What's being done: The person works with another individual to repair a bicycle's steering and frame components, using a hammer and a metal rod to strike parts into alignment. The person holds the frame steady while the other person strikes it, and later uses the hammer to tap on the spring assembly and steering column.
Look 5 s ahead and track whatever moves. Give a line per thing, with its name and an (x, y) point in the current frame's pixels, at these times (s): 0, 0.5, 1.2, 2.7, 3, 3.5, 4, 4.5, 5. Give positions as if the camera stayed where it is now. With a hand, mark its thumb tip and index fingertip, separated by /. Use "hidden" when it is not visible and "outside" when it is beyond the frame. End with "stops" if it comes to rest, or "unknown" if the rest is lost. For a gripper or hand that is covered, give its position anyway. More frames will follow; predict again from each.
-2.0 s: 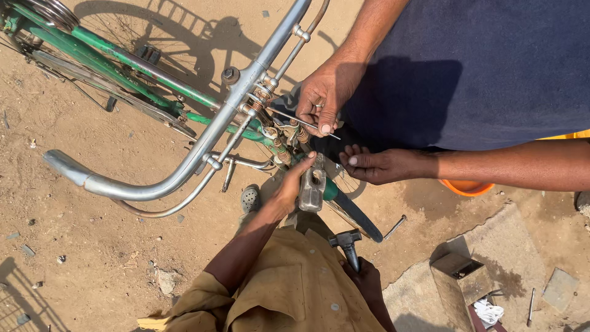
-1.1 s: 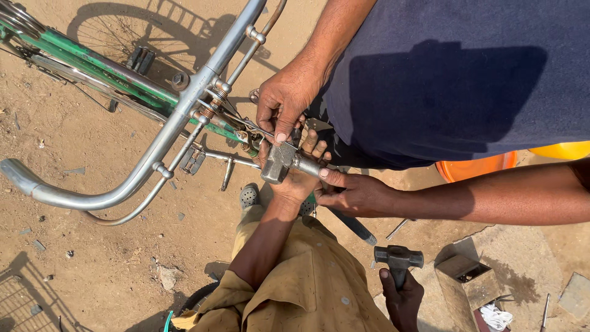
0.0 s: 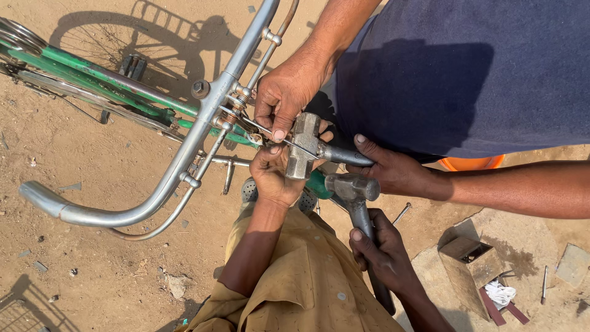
large sledgehammer with long metal handle: (318, 149) (304, 151) (322, 152) (355, 139) (332, 148) (326, 159) (318, 152) (323, 154) (324, 153)
small hammer with short metal handle: (360, 214) (341, 182) (346, 155) (342, 122) stops
thin metal brake rod: (278, 138) (278, 138) (260, 129) (310, 168) (294, 137) (247, 145) (248, 151) (250, 145) (251, 145)
left hand: (272, 147)/(302, 120) (296, 131)/(311, 123) (297, 135)/(308, 119) (275, 136)/(277, 132) (277, 134)/(275, 127) (277, 141)/(269, 134) (263, 133)/(256, 128) (258, 127)/(251, 120) (263, 130)/(256, 125)
right hand: (355, 228)/(353, 224) (345, 198)/(339, 193) (406, 200)/(375, 165) (357, 122)/(341, 101) (343, 129)/(321, 109) (343, 140)/(321, 116) (350, 137)/(309, 112) (362, 143)/(310, 110) (364, 140)/(312, 107)

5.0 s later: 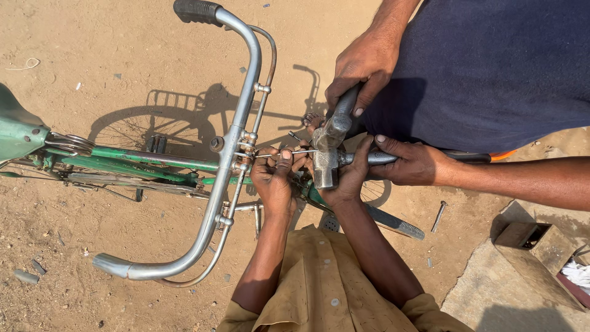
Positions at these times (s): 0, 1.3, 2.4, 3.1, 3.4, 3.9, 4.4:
right hand: (375, 139)/(323, 123) (378, 140)/(325, 126) (376, 142)/(323, 131) (377, 143)/(324, 133) (373, 142)/(324, 133) (361, 140)/(318, 132) (367, 138)/(318, 131)

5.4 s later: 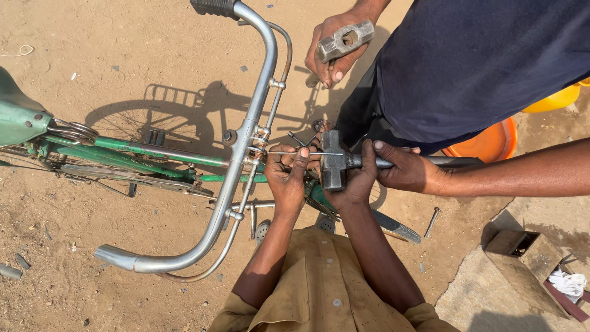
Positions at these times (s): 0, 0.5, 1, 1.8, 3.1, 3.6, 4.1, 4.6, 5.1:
right hand: (372, 140)/(328, 128) (372, 144)/(334, 136) (382, 145)/(339, 126) (384, 143)/(339, 128) (388, 147)/(335, 136) (387, 146)/(340, 138) (389, 145)/(348, 131) (371, 141)/(338, 138) (362, 143)/(337, 139)

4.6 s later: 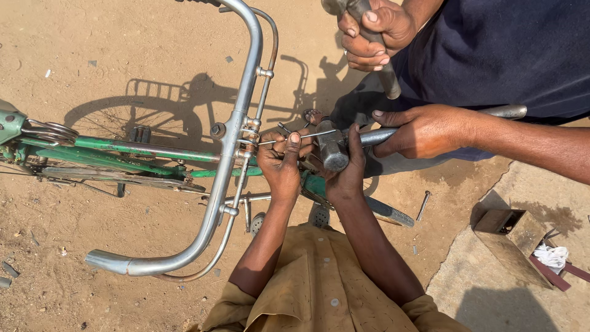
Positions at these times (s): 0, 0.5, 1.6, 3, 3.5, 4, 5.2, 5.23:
right hand: (363, 128)/(329, 126) (354, 130)/(328, 127) (354, 132)/(330, 129) (356, 135)/(332, 134) (369, 128)/(328, 117) (373, 127)/(333, 112) (379, 129)/(331, 117) (379, 128)/(331, 117)

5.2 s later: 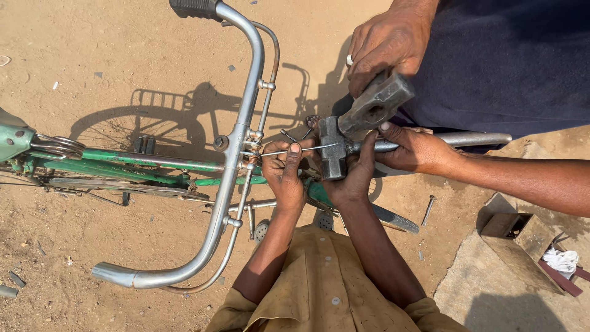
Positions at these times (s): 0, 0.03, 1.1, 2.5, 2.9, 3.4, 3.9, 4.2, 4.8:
large sledgehammer with long metal handle: (348, 147) (349, 146) (345, 151) (338, 153) (344, 150) (345, 152) (339, 152) (346, 153) (362, 149)
left hand: (296, 148)/(288, 146) (296, 148)/(288, 146) (296, 148)/(289, 145) (295, 149)/(289, 146) (295, 148)/(290, 147) (297, 149)/(290, 146) (308, 153)/(298, 147) (319, 157)/(310, 150) (302, 141)/(307, 144)
right hand: (379, 134)/(332, 124) (379, 134)/(332, 123) (378, 134)/(333, 123) (376, 134)/(336, 120) (380, 139)/(333, 129) (375, 140)/(328, 134) (363, 136)/(322, 135) (372, 138)/(329, 130) (387, 137)/(347, 126)

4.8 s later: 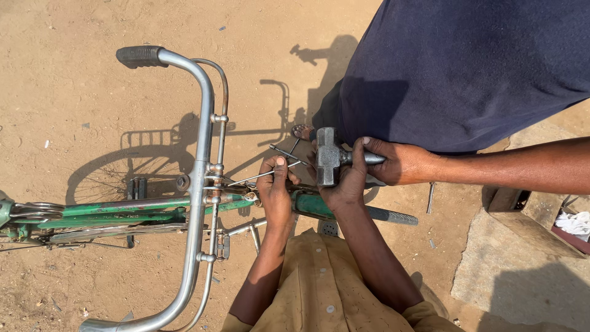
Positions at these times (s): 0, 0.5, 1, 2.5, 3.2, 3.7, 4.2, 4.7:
large sledgehammer with long metal handle: (342, 158) (331, 164) (323, 166) (322, 172) (328, 171) (326, 173) (328, 171) (332, 170)
left hand: (281, 160)/(287, 162) (279, 168)/(283, 165) (288, 170)/(291, 168) (296, 173)/(296, 175) (294, 174)/(294, 175) (302, 177)/(299, 176) (295, 173)/(295, 173) (295, 173)/(297, 173)
right hand: (363, 142)/(324, 138) (340, 146)/(312, 146) (327, 150)/(303, 150) (321, 156)/(301, 158) (327, 156)/(310, 158) (327, 158)/(311, 161) (327, 155)/(312, 159) (331, 154)/(316, 158)

